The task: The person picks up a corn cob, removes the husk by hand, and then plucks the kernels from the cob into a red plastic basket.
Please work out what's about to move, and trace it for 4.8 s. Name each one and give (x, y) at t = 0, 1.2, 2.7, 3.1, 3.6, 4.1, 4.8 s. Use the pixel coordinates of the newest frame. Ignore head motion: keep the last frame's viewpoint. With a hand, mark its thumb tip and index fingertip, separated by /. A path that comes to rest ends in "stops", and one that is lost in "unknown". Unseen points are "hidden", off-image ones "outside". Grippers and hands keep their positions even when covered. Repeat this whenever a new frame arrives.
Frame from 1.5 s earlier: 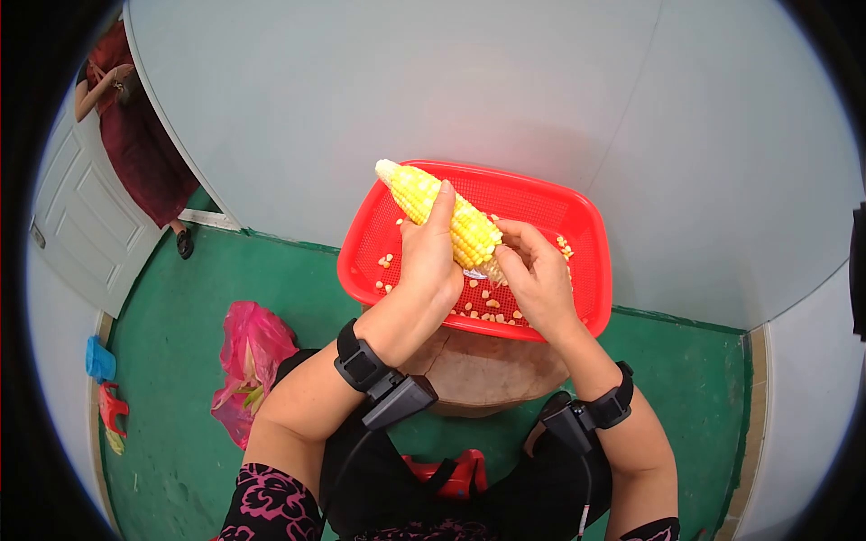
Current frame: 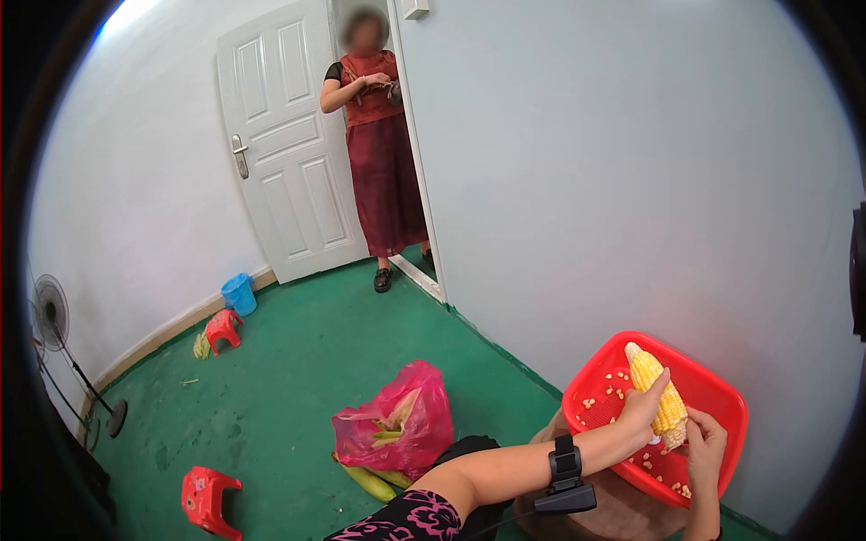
right hand: (689, 423)/(683, 415) (676, 422)/(678, 411) (701, 410)/(689, 407) stops

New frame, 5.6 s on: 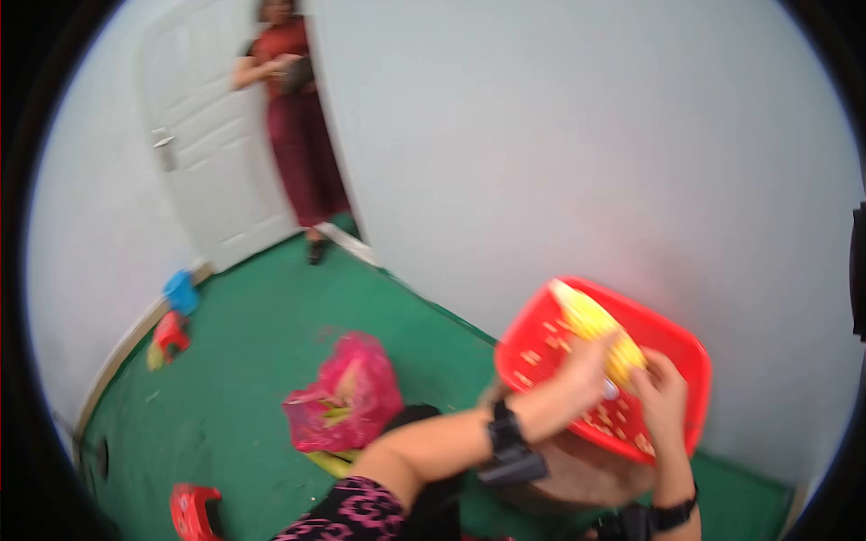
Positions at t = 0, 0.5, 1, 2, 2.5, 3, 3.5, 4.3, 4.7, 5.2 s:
left hand: (614, 328)/(613, 325) (610, 325)/(610, 329) (613, 324)/(616, 326) (610, 319)/(611, 322) (618, 325)/(610, 319) (608, 315)/(611, 312) (610, 312)/(609, 308) (610, 308)/(612, 306) (612, 309)/(614, 307) (596, 311)/(593, 307)
right hand: (634, 369)/(637, 351) (644, 364)/(646, 346) (653, 361)/(648, 351) (659, 360)/(656, 369) (653, 349)/(636, 358) (654, 348)/(635, 349) (641, 350)/(629, 352) (648, 351)/(635, 353) (652, 352)/(639, 352) (730, 369)/(720, 373)

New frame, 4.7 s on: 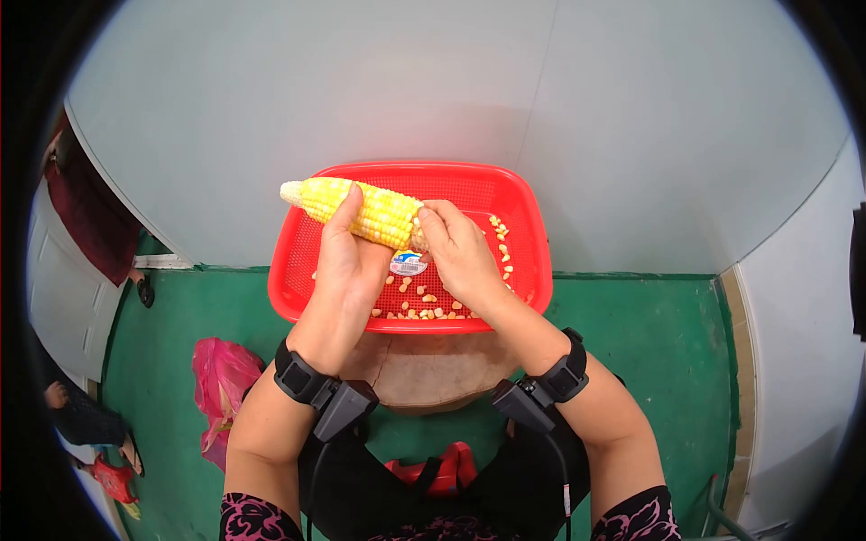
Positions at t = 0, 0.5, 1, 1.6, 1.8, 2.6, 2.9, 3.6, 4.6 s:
left hand: (352, 184)/(364, 181) (344, 195)/(347, 192) (361, 189)/(366, 185) (360, 194)/(356, 189) (365, 196)/(352, 191) (341, 194)/(351, 189) (342, 193)/(350, 189) (343, 191)/(350, 188) (334, 179)/(348, 181)
right hand: (428, 208)/(419, 214) (558, 188)/(549, 197) (406, 230)/(417, 222) (414, 236)/(412, 219) (417, 238)/(415, 221) (406, 235)/(408, 211) (411, 234)/(415, 222) (409, 239)/(413, 229) (427, 208)/(412, 215)

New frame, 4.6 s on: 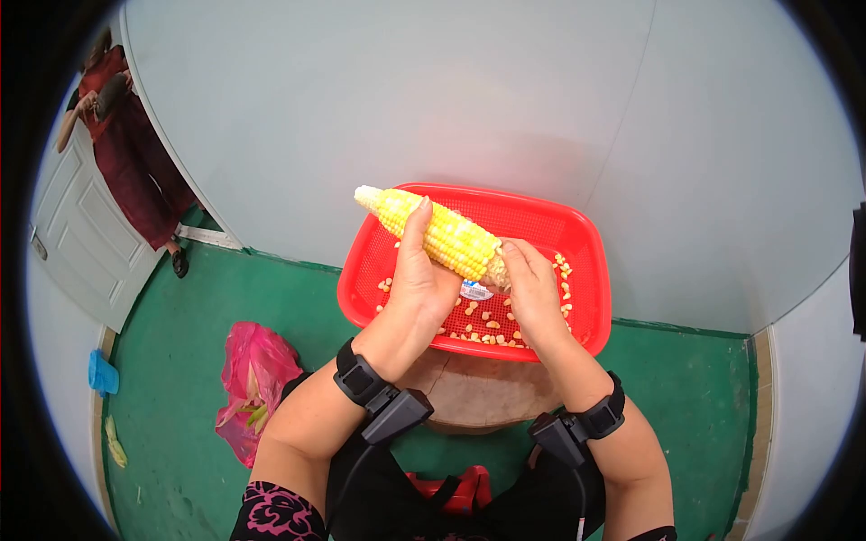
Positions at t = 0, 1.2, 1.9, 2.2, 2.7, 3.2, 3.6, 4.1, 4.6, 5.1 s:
yellow husked corn cob: (436, 235) (440, 240) (443, 243) (437, 240) (440, 245) (452, 244) (451, 241) (443, 239) (446, 240) (456, 235)
left hand: (426, 199)/(436, 202) (421, 205)/(434, 204) (407, 199)/(432, 201) (408, 195)/(433, 202) (411, 203)/(436, 203) (417, 209)/(449, 205) (439, 209)/(450, 213) (437, 206)/(439, 216) (440, 209)/(446, 218) (451, 213)/(455, 222)
right hand: (508, 241)/(490, 244) (509, 241)/(491, 244) (508, 240)/(497, 248) (491, 256)/(491, 255) (488, 253)/(496, 242) (517, 241)/(504, 240) (511, 248)/(500, 246) (501, 257)/(499, 255) (527, 266)/(524, 266) (514, 237)/(496, 244)

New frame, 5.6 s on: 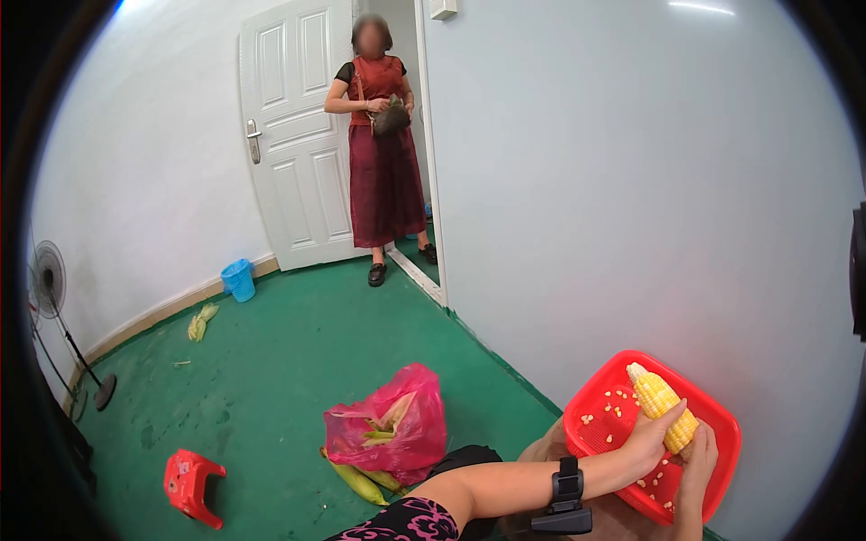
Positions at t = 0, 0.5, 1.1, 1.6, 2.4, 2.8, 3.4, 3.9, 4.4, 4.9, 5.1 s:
right hand: (705, 427)/(693, 421) (704, 425)/(694, 418) (703, 420)/(695, 412) (704, 423)/(698, 421) (706, 434)/(703, 433) (694, 427)/(688, 427) (706, 421)/(694, 422) (708, 423)/(695, 420) (696, 423)/(692, 415) (687, 426)/(690, 418) (688, 425)/(688, 418)

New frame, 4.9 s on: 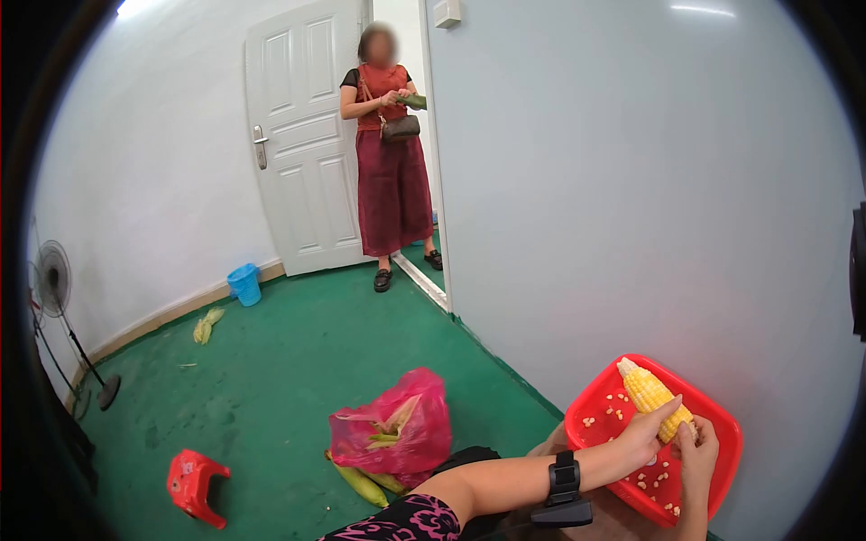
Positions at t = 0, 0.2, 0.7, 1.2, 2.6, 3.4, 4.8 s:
right hand: (684, 427)/(688, 420) (686, 426)/(686, 419) (690, 422)/(686, 418) (706, 420)/(701, 415) (696, 424)/(693, 416) stops

